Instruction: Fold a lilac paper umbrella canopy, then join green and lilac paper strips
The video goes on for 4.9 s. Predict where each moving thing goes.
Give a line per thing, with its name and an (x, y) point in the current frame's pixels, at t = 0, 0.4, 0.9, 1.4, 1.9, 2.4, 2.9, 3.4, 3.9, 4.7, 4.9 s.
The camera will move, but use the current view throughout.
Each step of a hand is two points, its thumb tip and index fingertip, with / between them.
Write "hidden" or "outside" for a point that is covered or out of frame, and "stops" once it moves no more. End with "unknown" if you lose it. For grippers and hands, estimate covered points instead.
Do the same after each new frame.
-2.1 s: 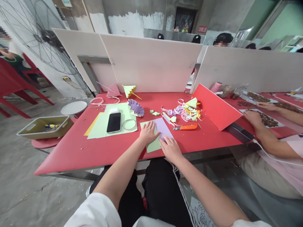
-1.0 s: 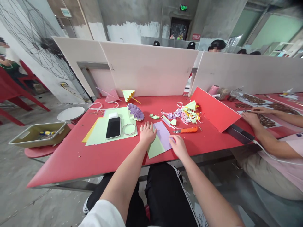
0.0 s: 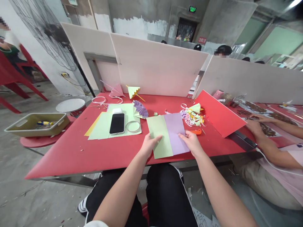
green and lilac paper sheet: (168, 135) (169, 149) (169, 146) (174, 142) (165, 151) (162, 153) (160, 151) (161, 119) (164, 137) (154, 129) (160, 136)
left hand: (162, 135)/(160, 131) (163, 146)/(164, 142) (160, 144)/(161, 141) (161, 148)/(163, 144) (157, 132)/(158, 125) (157, 137)/(157, 140) (155, 135)/(154, 138) (146, 123)/(147, 121) (147, 128)/(147, 124) (153, 127)/(154, 122) (152, 126)/(156, 123)
right hand: (179, 134)/(178, 132) (188, 138)/(188, 139) (188, 137)/(190, 140) (195, 133)/(196, 135) (174, 129)/(172, 128) (166, 129)/(164, 129) (167, 127)/(166, 125) (180, 133)/(181, 136) (189, 131)/(190, 130) (159, 147)/(156, 136) (170, 138)/(161, 132)

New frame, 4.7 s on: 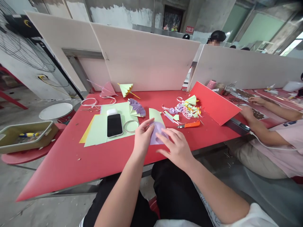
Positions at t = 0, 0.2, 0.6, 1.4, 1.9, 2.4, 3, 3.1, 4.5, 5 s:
green and lilac paper sheet: (157, 127) (165, 134) (172, 144) (169, 151) (161, 151) (161, 151) (159, 152) stops
left hand: (155, 125)/(154, 119) (154, 124)/(157, 120) (158, 133)/(159, 134) (159, 133)/(159, 141) (155, 132)/(153, 141) (154, 133)/(154, 139) (154, 133)/(154, 137) (154, 133)/(154, 137) (152, 133)/(152, 137) (152, 134)/(152, 138)
right hand: (163, 144)/(159, 134) (174, 134)/(164, 129) (180, 125)/(174, 121) (177, 121)/(175, 123) (170, 126)/(170, 128) (167, 125)/(168, 127) (163, 126)/(164, 127) stops

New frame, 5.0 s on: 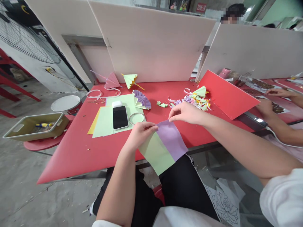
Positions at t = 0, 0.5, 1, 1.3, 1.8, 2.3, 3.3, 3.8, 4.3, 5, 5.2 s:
green and lilac paper sheet: (163, 146) (163, 146) (161, 127) (165, 116) (155, 130) (159, 136) (166, 140) (167, 141) stops
left hand: (159, 127)/(158, 131) (159, 127)/(158, 132) (151, 123)/(146, 115) (150, 124)/(149, 122) (145, 115)/(144, 109) (155, 117)/(153, 120) (163, 120)/(156, 123) (163, 120)/(157, 123) (164, 120)/(157, 123) (166, 118)/(162, 124) (165, 118)/(160, 124)
right hand: (170, 120)/(170, 121) (169, 122)/(171, 122) (177, 107)/(180, 106) (186, 104)/(189, 104) (182, 111)/(181, 104) (162, 111)/(159, 112) (167, 114)/(166, 115) stops

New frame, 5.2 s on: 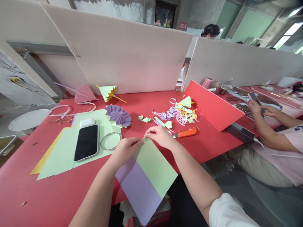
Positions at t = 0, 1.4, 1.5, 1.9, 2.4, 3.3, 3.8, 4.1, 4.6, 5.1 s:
green and lilac paper sheet: (146, 177) (144, 174) (145, 173) (145, 174) (145, 173) (144, 174) (144, 175) (147, 175) (147, 172) (147, 170)
right hand: (146, 136)/(146, 138) (144, 135)/(145, 136) (145, 134)/(145, 136) (146, 134)/(146, 136) (149, 132)/(148, 128) (148, 138)/(148, 140) (149, 140)/(149, 141) (149, 140)/(148, 141) (146, 138)/(144, 139) (147, 135)/(146, 139)

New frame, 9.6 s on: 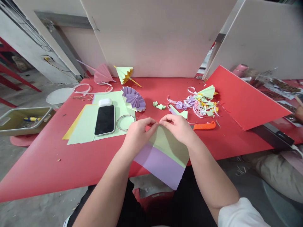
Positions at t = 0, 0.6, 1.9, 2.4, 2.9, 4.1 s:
green and lilac paper sheet: (161, 153) (161, 152) (159, 158) (160, 156) (158, 156) (161, 165)
left hand: (157, 124)/(157, 129) (157, 126)/(156, 127) (155, 127)/(155, 130) (156, 127)/(155, 130) (155, 129)/(154, 133) (154, 137)/(151, 138)
right hand: (160, 122)/(161, 126) (161, 123)/(159, 125) (161, 126)/(159, 128) (161, 125)/(157, 129) (159, 129)/(157, 131) (158, 136)/(158, 136)

